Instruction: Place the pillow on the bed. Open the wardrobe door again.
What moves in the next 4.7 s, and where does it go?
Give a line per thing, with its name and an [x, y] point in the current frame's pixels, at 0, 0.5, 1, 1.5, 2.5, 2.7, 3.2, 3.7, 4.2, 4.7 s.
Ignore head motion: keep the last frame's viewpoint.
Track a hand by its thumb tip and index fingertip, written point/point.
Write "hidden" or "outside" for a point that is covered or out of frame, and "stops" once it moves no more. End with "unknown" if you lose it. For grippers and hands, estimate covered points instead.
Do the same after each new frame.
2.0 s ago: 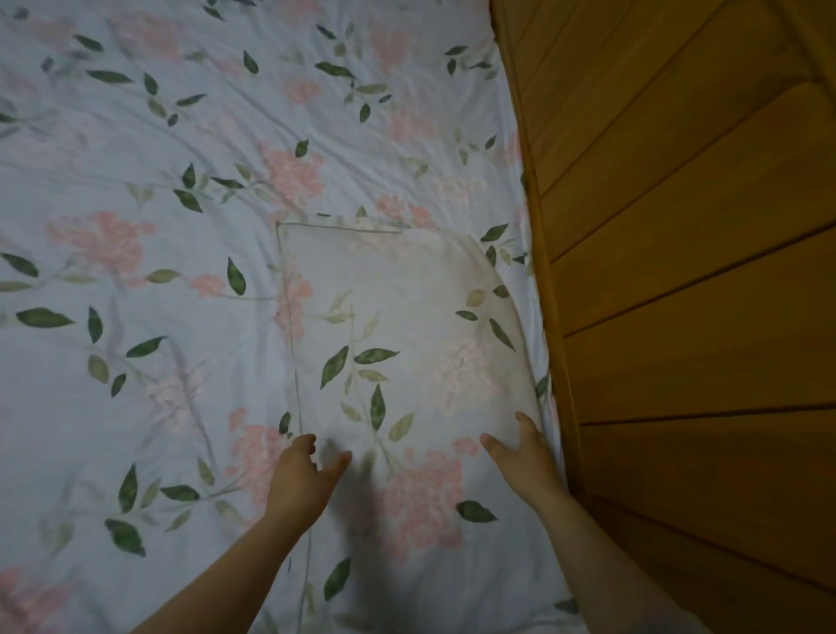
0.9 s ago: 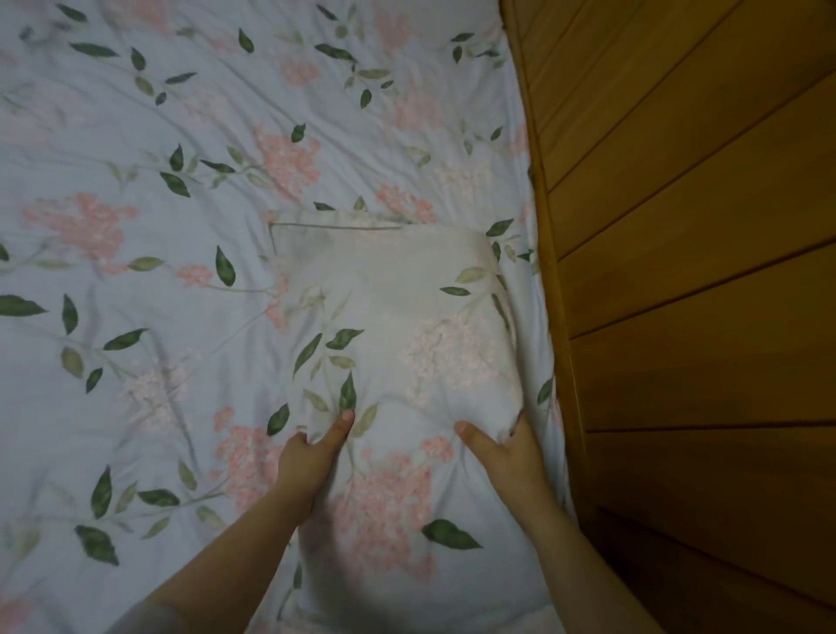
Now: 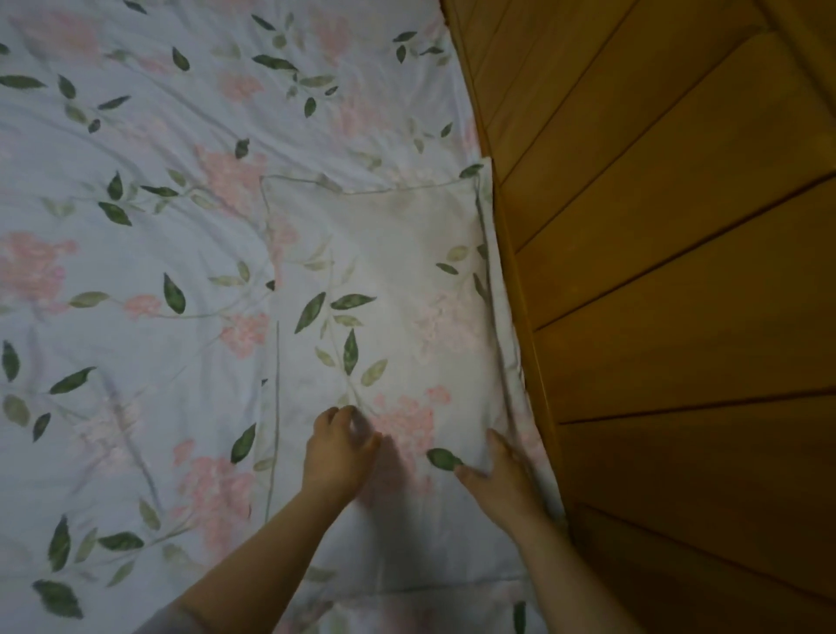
left hand: [381, 431]/[354, 409] [389, 457]/[364, 424] outside/[427, 492] unknown
right hand: [452, 458]/[486, 424] [478, 492]/[513, 454] outside unknown

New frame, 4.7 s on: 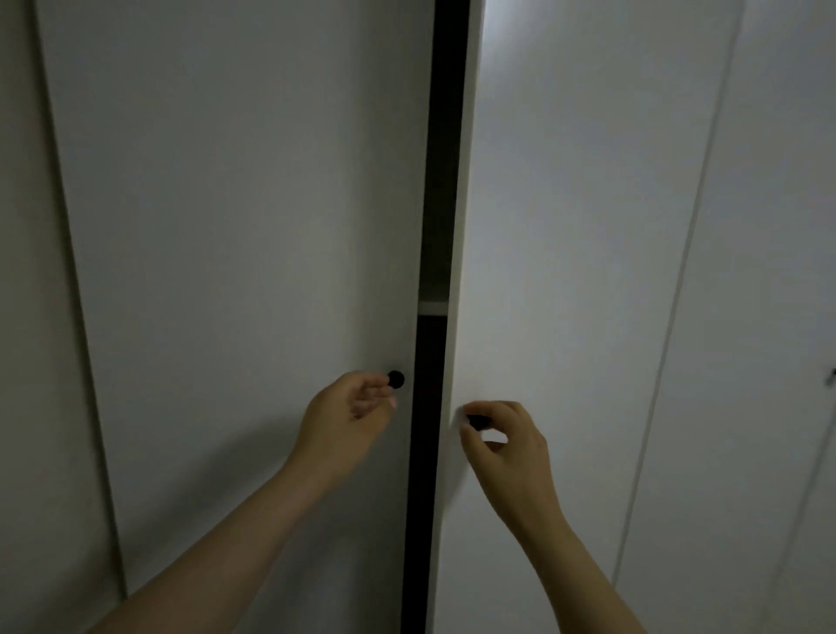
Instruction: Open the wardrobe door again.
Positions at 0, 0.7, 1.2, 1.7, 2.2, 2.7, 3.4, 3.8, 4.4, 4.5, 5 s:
white wardrobe door with black knob: [562, 327] [603, 359] [596, 374] [616, 397] [784, 471] outside [772, 380] [772, 380] [772, 380] [772, 380] hidden
white wardrobe door with black knob: [255, 314] [255, 314] [255, 314] [255, 314] [255, 314] [255, 314] [255, 314] [255, 314] [262, 363] [274, 369] [274, 377]
left hand: [392, 399]/[393, 380] [516, 381]/[521, 361] [509, 389]/[530, 372] [469, 460]/[472, 438] [587, 542]/[588, 524] [706, 599]/[708, 583] [480, 477]/[479, 461] [395, 406]/[382, 377] [413, 388]/[404, 377] [415, 394]/[403, 385] [413, 462]/[380, 455]
right hand: [464, 424]/[459, 410] [517, 487]/[543, 435] [470, 516]/[556, 455] [521, 556]/[595, 481] outside/[772, 600] outside [625, 518]/[620, 492] [505, 448]/[503, 425] [535, 426]/[528, 406] [528, 426]/[521, 407] [462, 401]/[449, 382]

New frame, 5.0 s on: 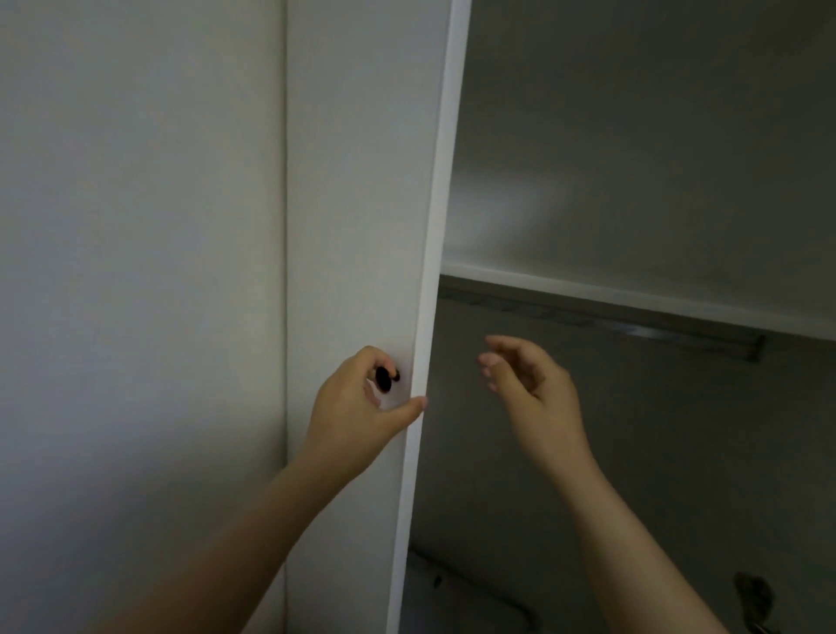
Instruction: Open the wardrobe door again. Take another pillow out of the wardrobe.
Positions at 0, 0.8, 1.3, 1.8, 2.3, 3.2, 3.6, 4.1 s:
white wardrobe door with black knob: [359, 307] [185, 282] [106, 282] [106, 290] [131, 295] stops
left hand: [428, 396]/[400, 378] [247, 414]/[219, 390] [32, 398]/[29, 380] [2, 385]/outside outside [358, 479]/[355, 471] [396, 511]/[400, 503] [403, 587]/[404, 574]
right hand: [489, 357]/[483, 337] [213, 292]/[227, 286] [144, 319]/[145, 323] [145, 362]/[145, 366] [195, 377]/[192, 383] [469, 476]/[469, 484] [493, 527]/[491, 529] [468, 610]/[477, 597]

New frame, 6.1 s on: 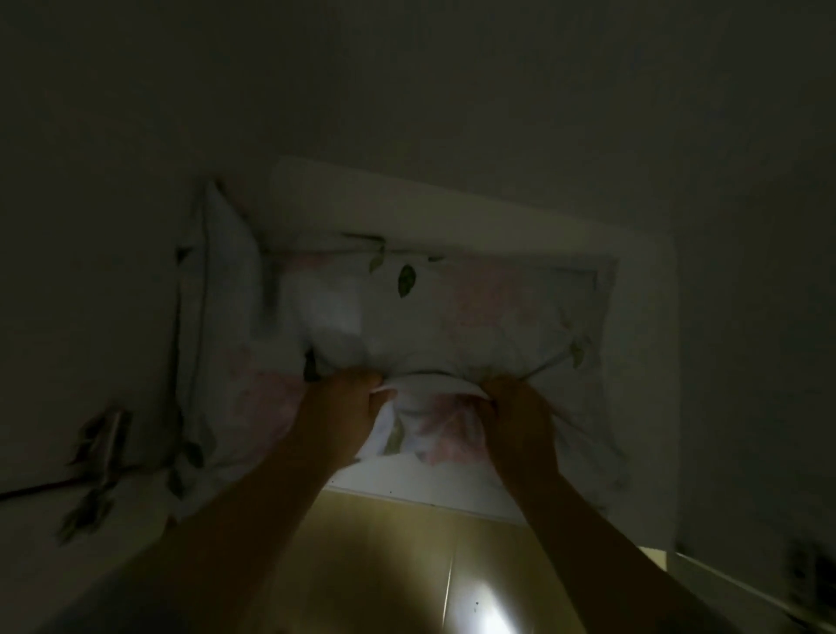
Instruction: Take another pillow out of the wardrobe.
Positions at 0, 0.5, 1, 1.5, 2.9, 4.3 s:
floral pillow: [411, 359] outside hidden hidden hidden hidden
left hand: [401, 381]/[379, 386] [428, 502]/[384, 493] unknown
right hand: [477, 388]/[482, 395] [708, 552]/[667, 595] unknown

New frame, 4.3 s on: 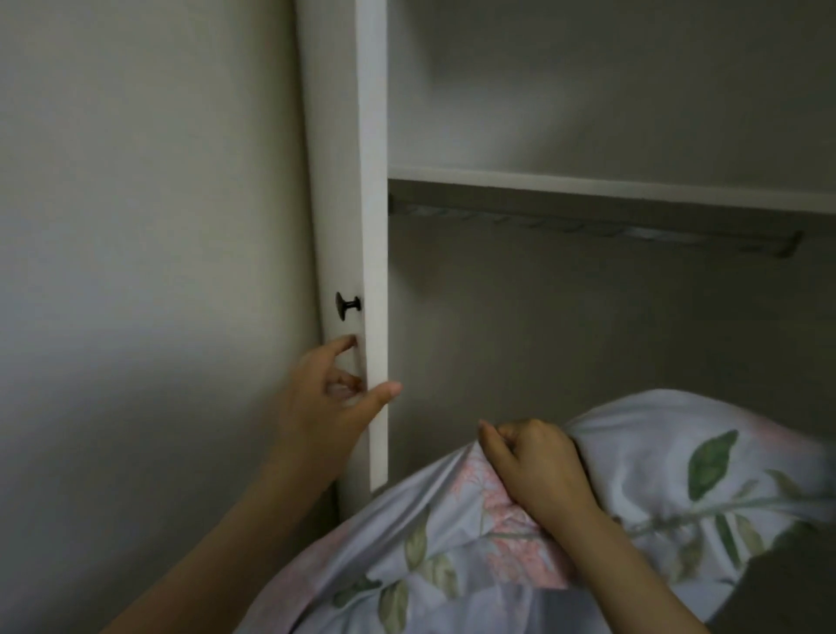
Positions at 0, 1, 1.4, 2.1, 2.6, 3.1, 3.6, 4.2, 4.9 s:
white wardrobe door with black knob: [782, 246] [782, 246] [782, 246] [782, 246] [782, 246] outside outside [780, 296] [795, 285]
white wardrobe door with black knob: [350, 255] [425, 235] [426, 237] [451, 235] stops
floral pillow: [509, 529] [545, 453] [530, 467] [524, 570] [540, 602] [578, 630] [517, 594] [437, 481] [431, 419]
left hand: [397, 380]/[358, 334] [512, 335]/[484, 273] [507, 333]/[482, 281] [545, 423]/[492, 456] [700, 527]/[604, 529] [725, 567]/[630, 564] [641, 535]/[571, 546] [509, 419]/[464, 437] [465, 371]/[437, 384]
right hand: [482, 424]/[522, 466] [573, 369]/[588, 413] [570, 380]/[574, 425] [644, 471]/[635, 550] outside outside outside [557, 377]/[578, 382] [530, 316]/[549, 326]

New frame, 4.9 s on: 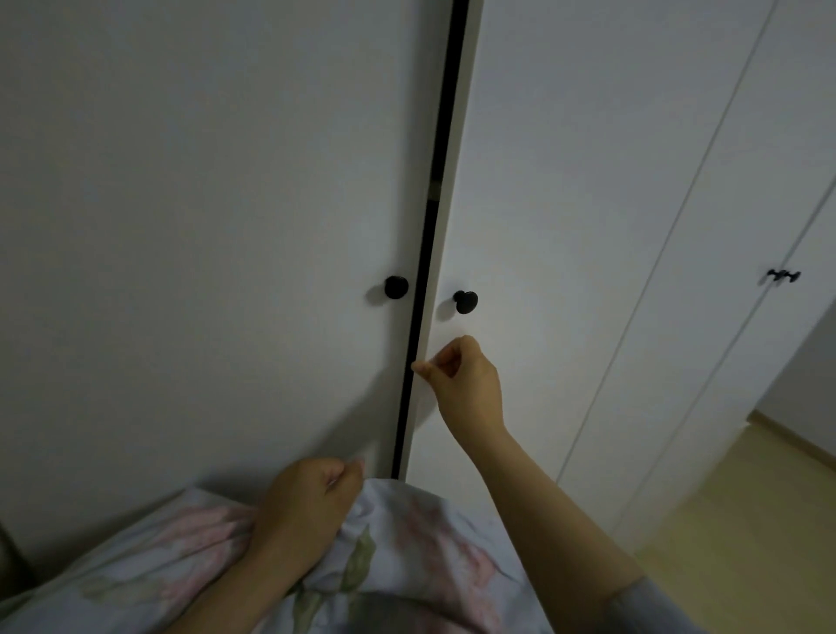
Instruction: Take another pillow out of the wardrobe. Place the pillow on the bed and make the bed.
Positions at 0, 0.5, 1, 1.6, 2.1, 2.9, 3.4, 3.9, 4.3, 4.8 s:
white wardrobe door with black knob: [555, 261] [554, 264] [496, 261] [496, 261] hidden hidden hidden hidden hidden hidden
floral pillow: [346, 562] [347, 551] [519, 538] outside outside outside outside outside outside outside
left hand: [361, 462]/[325, 499] [361, 451]/[327, 489] [501, 432]/[477, 470] [831, 432]/[812, 464] outside outside outside outside outside outside
right hand: [417, 357]/[441, 363] [403, 368]/[425, 346] [572, 474]/[565, 490] outside outside outside outside outside outside outside

